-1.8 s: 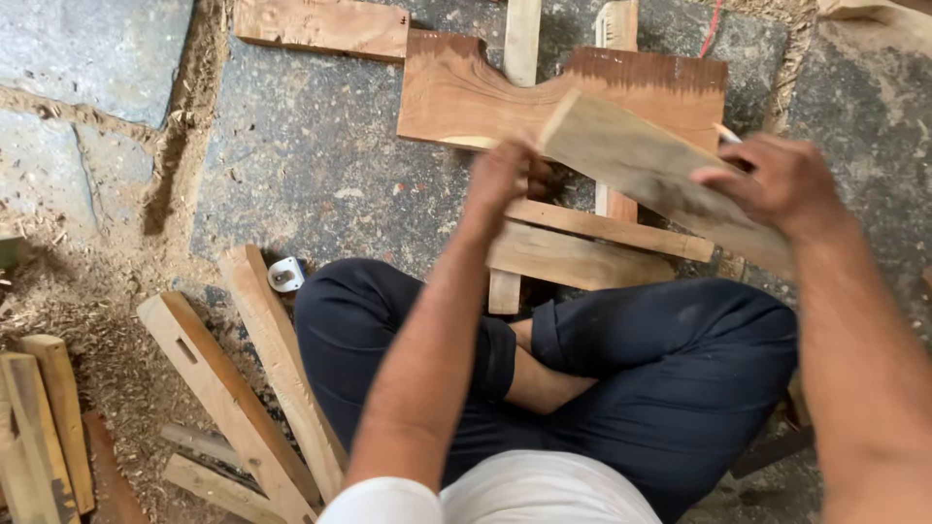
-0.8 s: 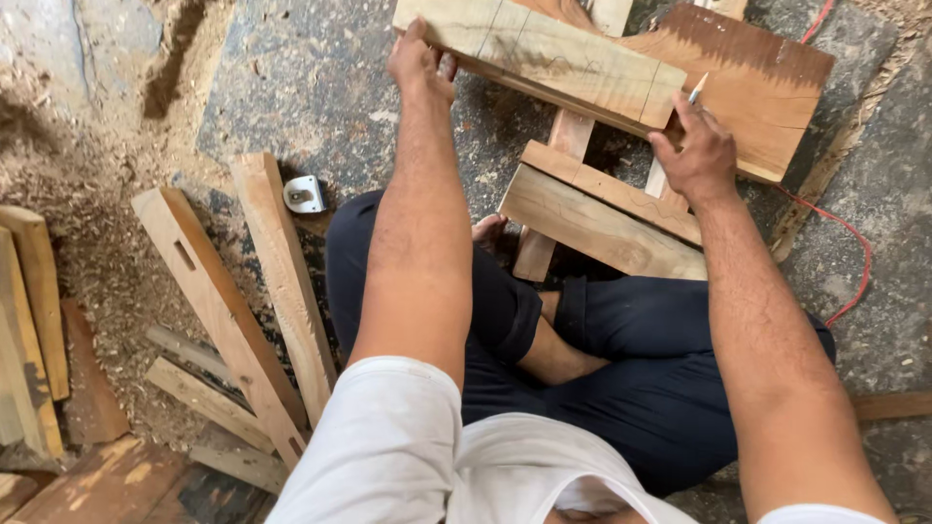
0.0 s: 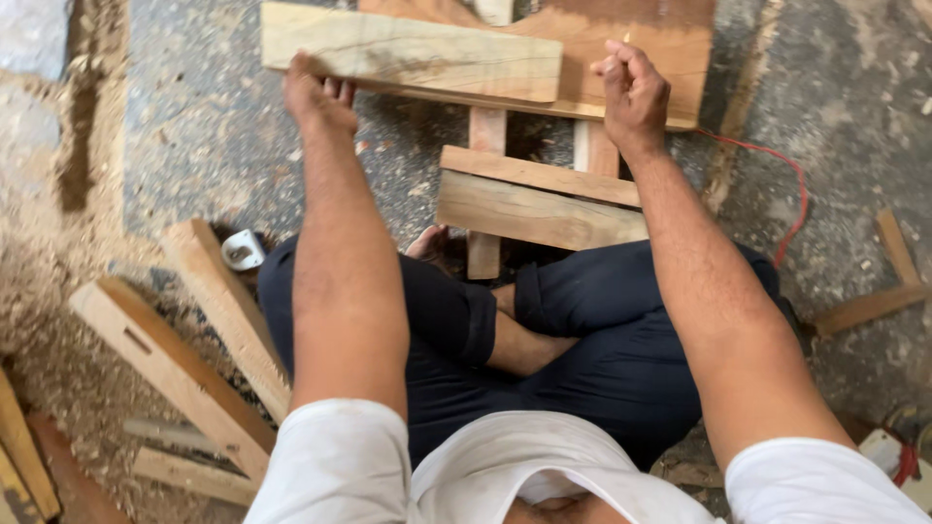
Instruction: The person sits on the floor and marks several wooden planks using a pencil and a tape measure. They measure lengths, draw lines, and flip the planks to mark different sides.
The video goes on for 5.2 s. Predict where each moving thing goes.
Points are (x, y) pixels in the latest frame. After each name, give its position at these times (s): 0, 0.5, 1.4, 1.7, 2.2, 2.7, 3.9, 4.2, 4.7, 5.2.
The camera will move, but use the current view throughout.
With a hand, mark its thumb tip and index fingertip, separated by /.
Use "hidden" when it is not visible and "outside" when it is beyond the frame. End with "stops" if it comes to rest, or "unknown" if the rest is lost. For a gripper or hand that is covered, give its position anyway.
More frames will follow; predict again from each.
pale plank with dark grain and pencil lines: (412, 54) (393, 64) (429, 59) (411, 64) (399, 61) (399, 64) (550, 67) (551, 72) (566, 80) (561, 83)
short pencil: (626, 44) (620, 99) (631, 80) (572, 109) (554, 121) (557, 113) (732, 83) hidden hidden hidden
left hand: (289, 47)/(292, 53) (288, 57)/(312, 61) (297, 49)/(301, 42) (289, 56)/(299, 54) (285, 71)/(298, 69) (283, 68)/(291, 68) (446, 67)/(446, 76) (453, 80)/(447, 105) (435, 81)/(423, 70) (431, 83)/(422, 67)
right hand: (597, 61)/(605, 40) (712, 70)/(713, 59) (620, 85)/(620, 76) (566, 111)/(567, 101) (547, 121)/(547, 121) (554, 108)/(548, 110) (680, 101)/(712, 81) (683, 102)/(703, 83) (697, 109)/(697, 103) (695, 116)/(693, 113)

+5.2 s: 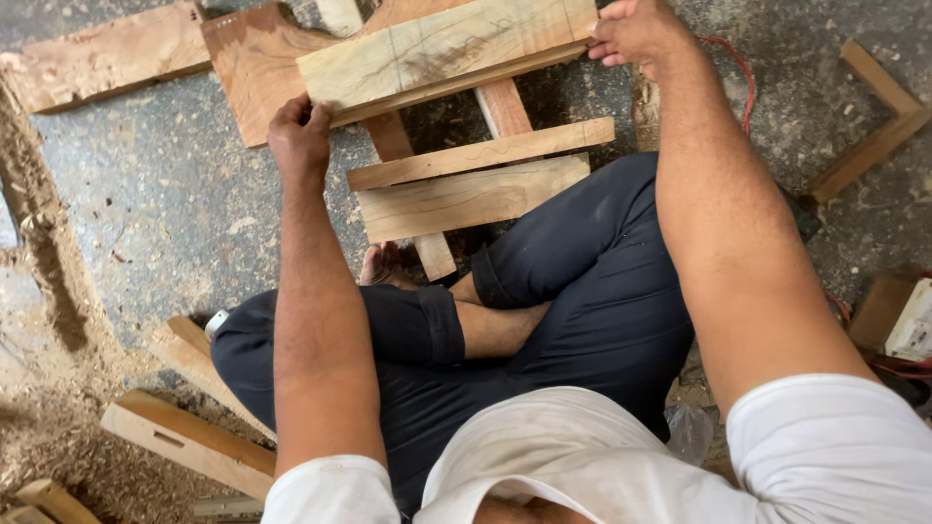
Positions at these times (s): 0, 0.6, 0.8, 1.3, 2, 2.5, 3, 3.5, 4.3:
pale plank with dark grain and pencil lines: (449, 49) (446, 53) (448, 48) (454, 46) (439, 59) (434, 63) (458, 51) (462, 50) (452, 54)
left hand: (327, 101)/(315, 90) (322, 106)/(311, 97) (322, 102)/(312, 93) (327, 99)/(318, 92) (321, 111)/(313, 107) (312, 122)/(308, 111) (324, 109)/(319, 102) (328, 106)/(322, 99) (322, 112)/(319, 105)
right hand: (593, 24)/(593, 22) (593, 25)/(589, 31) (594, 25)/(591, 29) (601, 25)/(599, 20) (579, 24)/(577, 30) (576, 30)/(574, 39) (595, 21)/(592, 29) (598, 19)/(596, 23) (594, 19)/(594, 20)

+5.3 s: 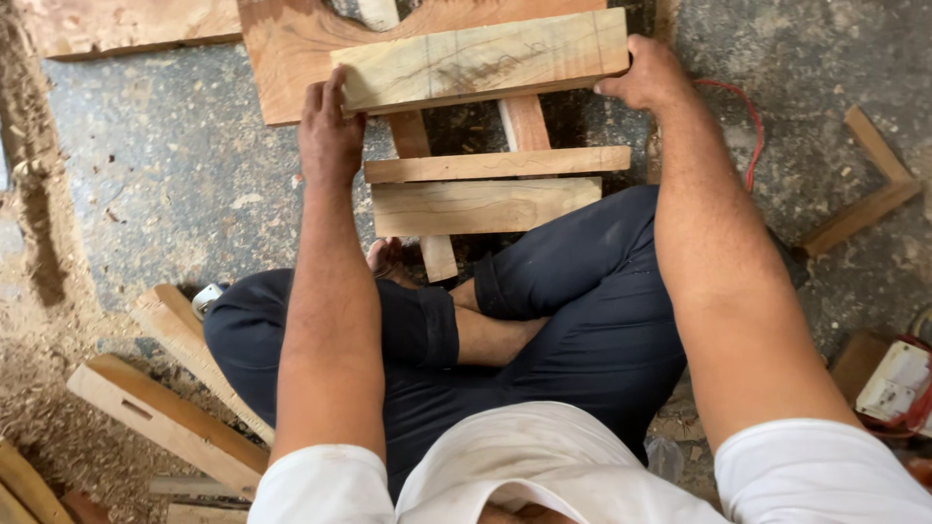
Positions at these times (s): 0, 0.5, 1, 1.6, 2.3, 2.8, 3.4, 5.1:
pale plank with dark grain and pencil lines: (479, 60) (479, 62) (477, 62) (486, 58) (494, 57) (481, 61) (476, 60) (479, 82)
short pencil: hidden hidden hidden (642, 4) (347, 43) hidden hidden (637, 53)
left hand: (366, 111)/(341, 64) (366, 110)/(345, 64) (360, 113)/(338, 68) (477, 96)/(494, 43) (499, 115)/(484, 67) (490, 115)/(503, 52) (499, 118)/(503, 52) (304, 106)/(287, 90)
right hand: (594, 89)/(616, 56) (601, 90)/(617, 67) (599, 92)/(617, 68) (651, 7)/outside (349, 43)/(346, 40) unknown

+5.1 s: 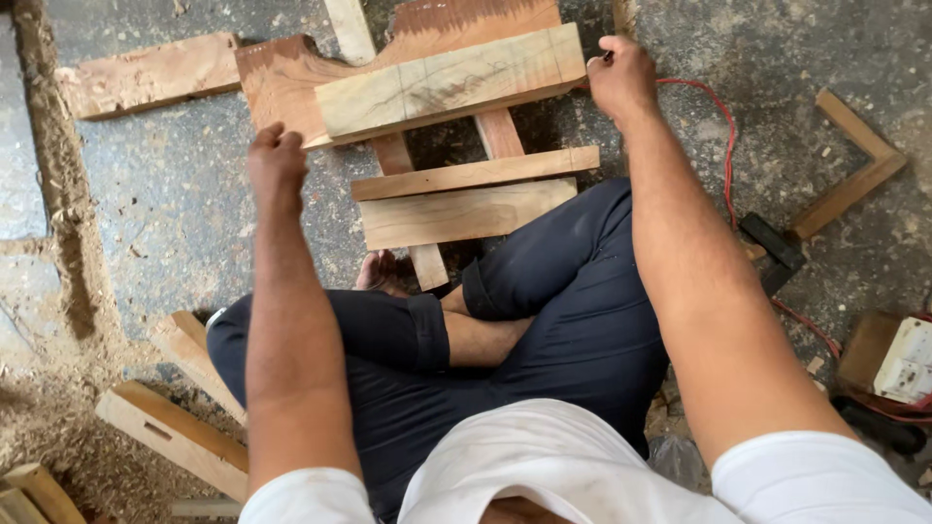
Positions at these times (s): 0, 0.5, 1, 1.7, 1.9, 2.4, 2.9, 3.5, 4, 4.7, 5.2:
short pencil: (604, 57) (727, 128) hidden hidden hidden hidden hidden hidden hidden hidden hidden
silver and blue tape measure: (216, 316) (216, 316) (216, 316) (216, 316) (216, 316) (216, 316) (255, 323) (181, 283) (452, 192) (321, 139) (296, 115)
left hand: (299, 136)/(284, 124) (284, 136)/(276, 121) (271, 234)/(253, 207) (379, 360)/(355, 333) (403, 346)/(376, 320) (263, 300)/(265, 269) (268, 312)/(271, 287) (157, 260)/(164, 240) (448, 190)/(452, 145) (338, 135)/(336, 131) (313, 102)/(307, 103)
right hand: (589, 62)/(600, 42) (701, 150)/(709, 135) (589, 301)/(595, 277) (603, 267)/(599, 248) (572, 239)/(564, 221) (458, 258)/(443, 238) (581, 214)/(565, 210) (488, 250)/(478, 243) (491, 182)/(487, 164) (575, 69)/(579, 62) (566, 70)/(573, 68)

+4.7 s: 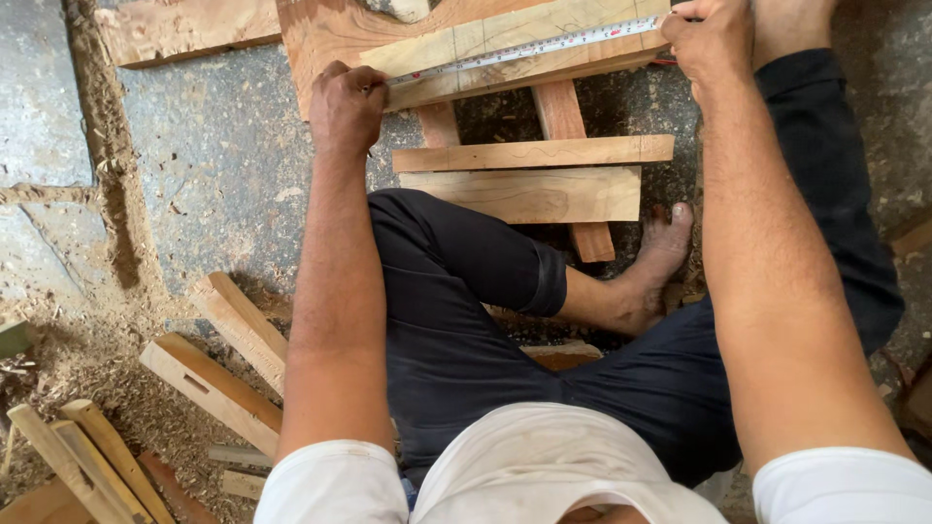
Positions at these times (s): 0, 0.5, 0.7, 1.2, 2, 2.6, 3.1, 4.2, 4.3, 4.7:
pale plank with dark grain and pencil lines: (515, 45) (513, 44) (521, 65) (620, 128) (619, 122) (610, 127) (602, 136) (601, 132) (600, 132) (596, 143)
silver and blue tape measure: (364, 90) (339, 61) (331, 53) (367, 35) (371, 35) (263, 118) (407, 53) (262, 76) (263, 75) (278, 85)
left hand: (381, 87)/(378, 82) (355, 46)/(349, 47) (350, 38)/(347, 39) (377, 36)/(370, 37) (388, 20)/(381, 20) (274, 82)/(276, 84) (423, 61)/(413, 60) (277, 68)/(270, 71) (277, 68)/(272, 72) (296, 78)/(297, 80)
right hand: (663, 21)/(668, 13) (652, 22)/(658, 20) (680, 66)/(679, 59) (767, 183)/(763, 175) (773, 164)/(770, 161) (760, 161)/(750, 153) (737, 183)/(725, 176) (734, 172)/(731, 170) (733, 172)/(731, 168) (739, 178)/(741, 153)

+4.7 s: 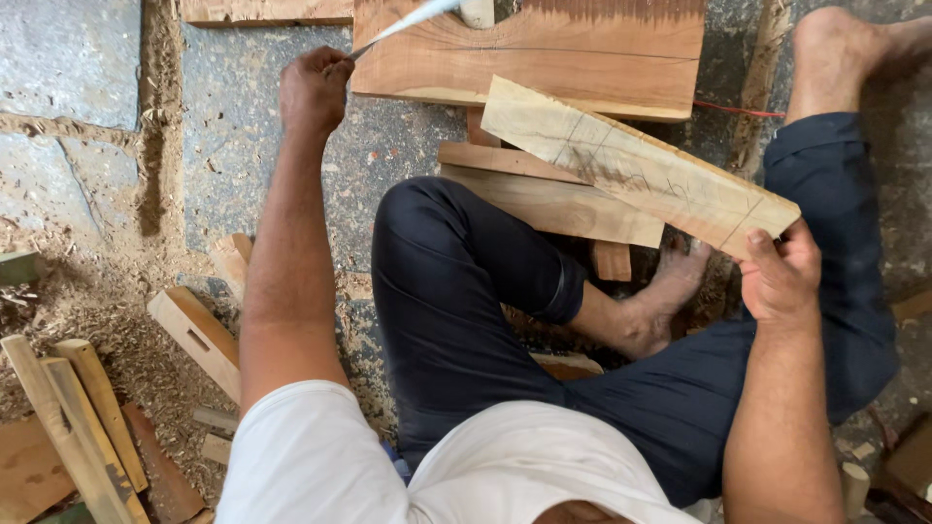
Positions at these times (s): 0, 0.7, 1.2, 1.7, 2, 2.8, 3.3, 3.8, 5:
pale plank with dark grain and pencil lines: (639, 167) (620, 144) (542, 72) (503, 59) (492, 67) (501, 87) (468, 81) (467, 77) (485, 76)
short pencil: hidden hidden hidden (662, 76) (647, 84) (647, 96) (632, 105) (630, 105) (638, 104)
silver and blue tape measure: (333, 68) (393, 138) (377, 136) hidden hidden (348, 107) (338, 112) (338, 111) (347, 110)
left hand: (348, 66)/(349, 68) (396, 100)/(394, 98) (350, 99)/(360, 97) (362, 71)/(341, 51) (365, 80)/(341, 56) (367, 91)/(347, 85) stops
right hand: (755, 226)/(760, 204) (743, 190)/(725, 188) (683, 63)/(671, 73) (613, 123)/(658, 77) (609, 129)/(643, 99) (627, 127)/(643, 121) (603, 124)/(623, 122) (600, 125)/(621, 121) (614, 128)/(634, 127)

